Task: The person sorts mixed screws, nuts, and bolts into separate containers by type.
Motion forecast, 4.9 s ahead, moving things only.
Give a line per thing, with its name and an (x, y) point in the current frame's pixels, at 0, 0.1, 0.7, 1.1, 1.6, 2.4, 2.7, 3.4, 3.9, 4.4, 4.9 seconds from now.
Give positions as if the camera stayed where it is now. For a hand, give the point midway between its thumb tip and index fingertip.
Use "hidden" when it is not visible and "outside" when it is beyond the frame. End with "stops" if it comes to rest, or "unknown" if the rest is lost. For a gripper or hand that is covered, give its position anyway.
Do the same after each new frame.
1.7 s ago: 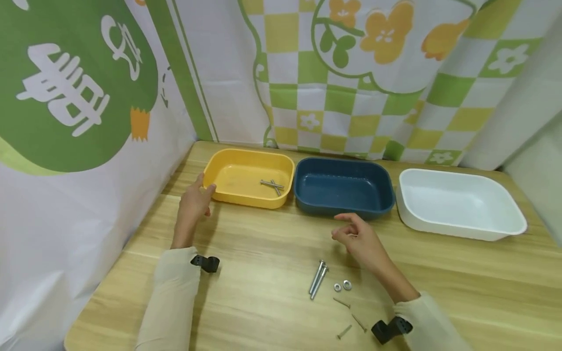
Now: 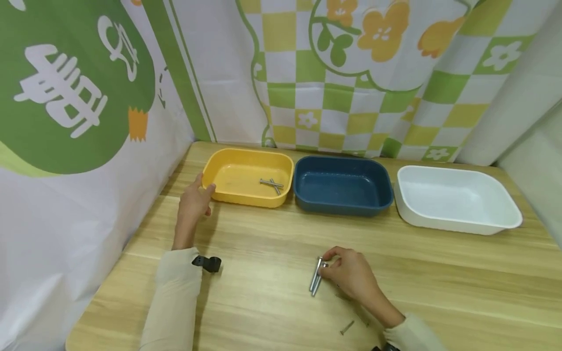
long silver bolt: (319, 280) (319, 280) (321, 279) (322, 279) (324, 278) (316, 264) (308, 248) (289, 212) (280, 190) (278, 183) (267, 186)
right hand: (324, 265) (323, 265) (327, 265) (327, 264) (326, 263) (317, 248) (309, 233) (291, 200) (284, 179) (286, 171) (281, 177)

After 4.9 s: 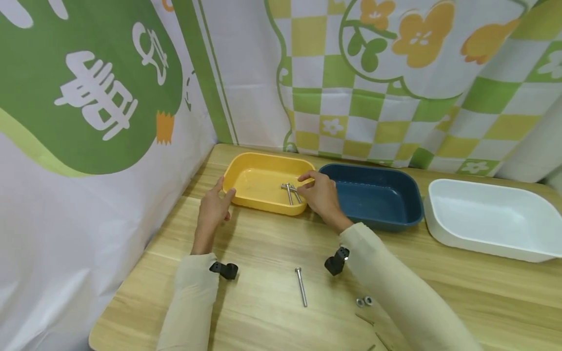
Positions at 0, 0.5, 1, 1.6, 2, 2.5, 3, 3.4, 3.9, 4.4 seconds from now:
long silver bolt: (302, 287) (302, 287) (302, 287) (302, 287) (302, 287) (302, 287) (302, 287) (308, 291) (309, 286) (311, 279)
right hand: (302, 185) (304, 188) (312, 204) (325, 229) (325, 251) (316, 268) (307, 273) (305, 275) (309, 274) (311, 268)

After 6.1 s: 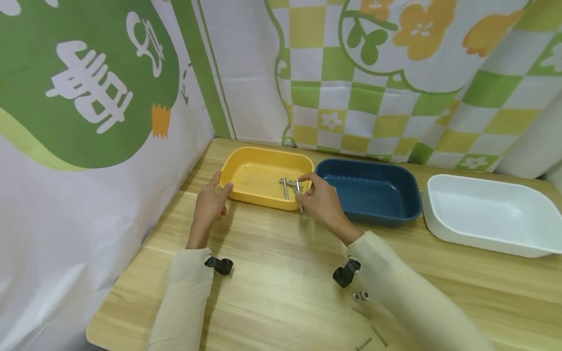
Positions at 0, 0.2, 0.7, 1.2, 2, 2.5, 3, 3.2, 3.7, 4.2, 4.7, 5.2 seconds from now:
long silver bolt: (299, 196) (299, 193) (297, 186) (290, 185) stops
left hand: (231, 177) (230, 178) (230, 178) (230, 178) (230, 178) (230, 177) (230, 177) (229, 177) (246, 177) (286, 179) (316, 184) (322, 185)
right hand: (302, 188) (301, 184) (299, 177) (292, 178) (291, 181) (293, 181) (303, 185) (312, 192) (344, 209) (368, 228) (382, 236) (390, 244)

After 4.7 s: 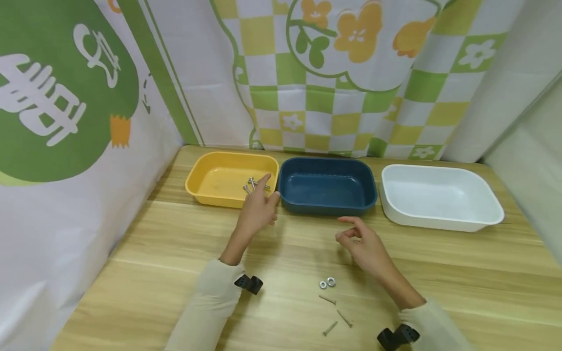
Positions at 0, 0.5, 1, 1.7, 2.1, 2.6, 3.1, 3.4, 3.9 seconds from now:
right hand: (340, 225) (348, 232) (369, 260) (359, 296) (351, 305) (348, 314) stops

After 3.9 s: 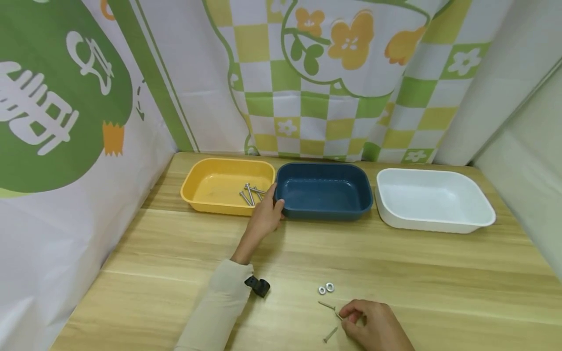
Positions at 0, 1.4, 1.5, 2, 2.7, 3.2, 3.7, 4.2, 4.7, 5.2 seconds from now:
small brass screw: (340, 316) (349, 230) (347, 227) (340, 207) (331, 199) (334, 201) (322, 198) stops
right hand: (345, 319) (351, 230) (351, 228) (343, 208) (336, 201) (336, 203) (340, 199) (349, 210) (365, 234) (370, 265)

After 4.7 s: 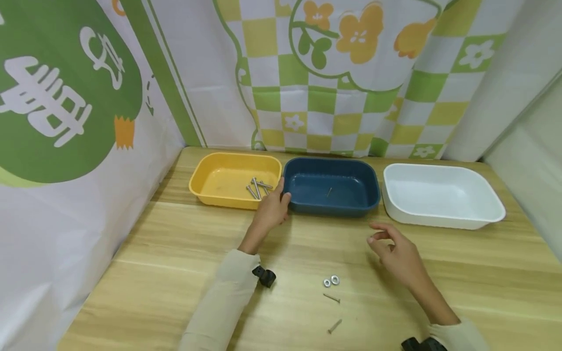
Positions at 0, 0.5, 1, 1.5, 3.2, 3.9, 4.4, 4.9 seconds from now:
small brass screw: (335, 327) (335, 327) (335, 327) (335, 327) (332, 326) (333, 324) (331, 292) (341, 244)
right hand: (371, 229) (376, 260) (359, 284) (347, 297) (338, 323) (338, 319) (340, 289) (349, 245)

